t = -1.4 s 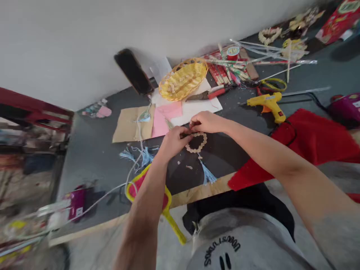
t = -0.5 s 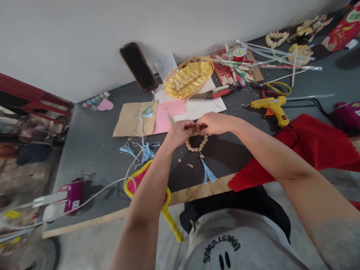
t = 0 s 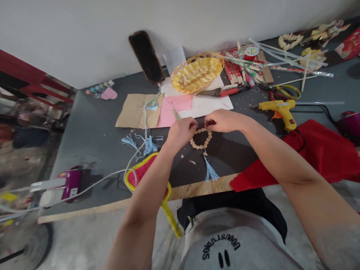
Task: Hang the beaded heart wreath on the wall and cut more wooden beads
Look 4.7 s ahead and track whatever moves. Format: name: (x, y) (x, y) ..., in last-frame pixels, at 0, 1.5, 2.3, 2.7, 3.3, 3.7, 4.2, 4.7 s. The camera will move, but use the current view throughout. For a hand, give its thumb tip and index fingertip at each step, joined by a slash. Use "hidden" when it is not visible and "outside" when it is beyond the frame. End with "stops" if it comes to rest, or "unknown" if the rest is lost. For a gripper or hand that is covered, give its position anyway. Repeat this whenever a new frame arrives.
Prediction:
left hand: (195, 127)/(197, 127) (196, 132)/(197, 130) (192, 122)/(195, 125) (192, 122)/(194, 124) (197, 122)/(196, 123) (197, 123)/(195, 125) (196, 123)/(194, 124) (202, 122)/(201, 124)
right hand: (209, 130)/(208, 131) (199, 130)/(199, 132) (205, 135)/(203, 137) (199, 126)/(201, 127) (194, 123)/(194, 123) (191, 120)/(190, 120) (216, 147)/(207, 147) (217, 154)/(206, 154)

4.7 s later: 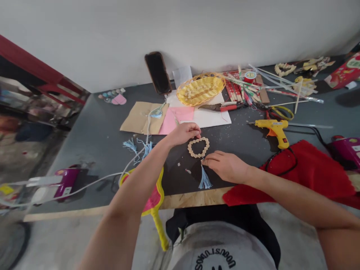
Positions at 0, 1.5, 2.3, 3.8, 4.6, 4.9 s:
thin red thread: hidden hidden hidden (195, 127) (196, 120) (194, 122)
left hand: (201, 133)/(201, 135) (193, 143)/(193, 142) (193, 142)/(194, 142) (196, 141)/(197, 140) (196, 141)/(198, 139) (194, 127)/(195, 125)
right hand: (213, 165)/(203, 164) (199, 139)/(198, 141) (200, 139)/(199, 140) (196, 132)/(198, 133) (195, 126)/(199, 126) (194, 129)/(197, 129)

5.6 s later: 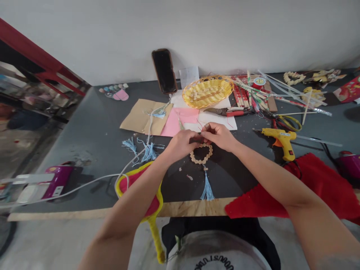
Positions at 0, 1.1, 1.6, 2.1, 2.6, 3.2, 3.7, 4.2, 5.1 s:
right hand: (200, 134)/(204, 134) (208, 129)/(209, 132) (195, 131)/(206, 136) (193, 131)/(199, 134) (193, 124)/(199, 127) (206, 136)/(209, 137) (201, 134)/(199, 136) (207, 138)/(204, 141) (203, 140)/(203, 143)

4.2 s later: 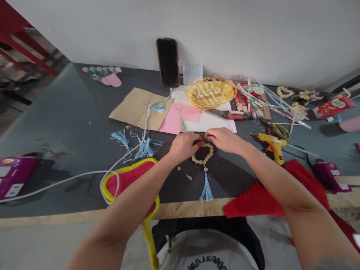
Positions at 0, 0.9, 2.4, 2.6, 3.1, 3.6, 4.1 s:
beaded heart wreath with blue tassel: (202, 154) (201, 153) (200, 153) (201, 154) (200, 154) (199, 147) (204, 152)
thin red thread: hidden hidden hidden hidden (192, 128) (197, 128) (199, 129)
left hand: (201, 143)/(202, 144) (203, 145)/(201, 144) (176, 137)/(173, 141) (178, 135)/(176, 140) (189, 128)/(190, 131) (198, 145)/(197, 131) (198, 144)/(199, 128)
right hand: (210, 138)/(205, 141) (205, 140)/(204, 143) (216, 146)/(213, 147) (214, 142)/(210, 144) (194, 135)/(193, 136) (199, 128)/(199, 130) (200, 126)/(201, 128)

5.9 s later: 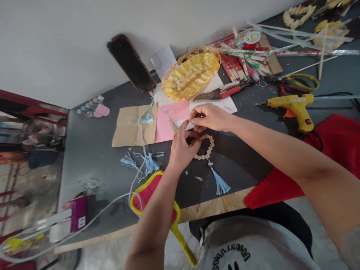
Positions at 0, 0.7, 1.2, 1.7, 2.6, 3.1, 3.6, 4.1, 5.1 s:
thin red thread: (190, 123) (190, 125) (192, 130) (190, 129) (189, 130) (190, 130) (191, 131) (189, 127) (188, 127)
left hand: (199, 140)/(190, 120) (196, 134)/(199, 137) (194, 135)/(197, 138) (191, 135)/(195, 136) (190, 137)/(194, 137) (190, 137)/(194, 137) (189, 138)/(193, 138) (193, 136)/(194, 134) (194, 133)/(195, 134)
right hand: (189, 122)/(192, 122) (192, 106)/(193, 101) (197, 139)/(199, 137) (199, 137)/(199, 137) (199, 137)/(199, 138) (200, 139)/(199, 140) (204, 141)/(202, 142) (198, 138)/(197, 138) (194, 133)/(195, 133)

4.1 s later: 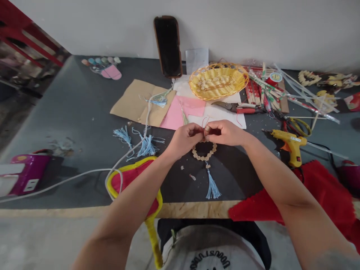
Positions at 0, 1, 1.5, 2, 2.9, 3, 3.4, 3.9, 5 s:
beaded heart wreath with blue tassel: (204, 149) (205, 148) (205, 147) (204, 147) (204, 145) (204, 146) (203, 144) (203, 142) (207, 144)
thin red thread: (204, 126) (203, 125) (205, 131) (204, 130) (205, 131) (204, 131) (205, 133) (204, 131) (208, 131)
left hand: (204, 135)/(205, 134) (207, 133)/(205, 134) (206, 137)/(205, 134) (201, 134)/(204, 131) (200, 132)/(202, 132) (199, 132)/(202, 132) (195, 133)/(198, 134) (190, 133)/(193, 135) (206, 128)/(200, 132)
right hand: (209, 139)/(207, 139) (207, 133)/(206, 134) (208, 136)/(205, 136) (207, 137)/(206, 137) (211, 131)/(210, 131) (211, 131)/(209, 131) (219, 132)/(217, 132) (225, 137)/(225, 137) (215, 129)/(220, 129)

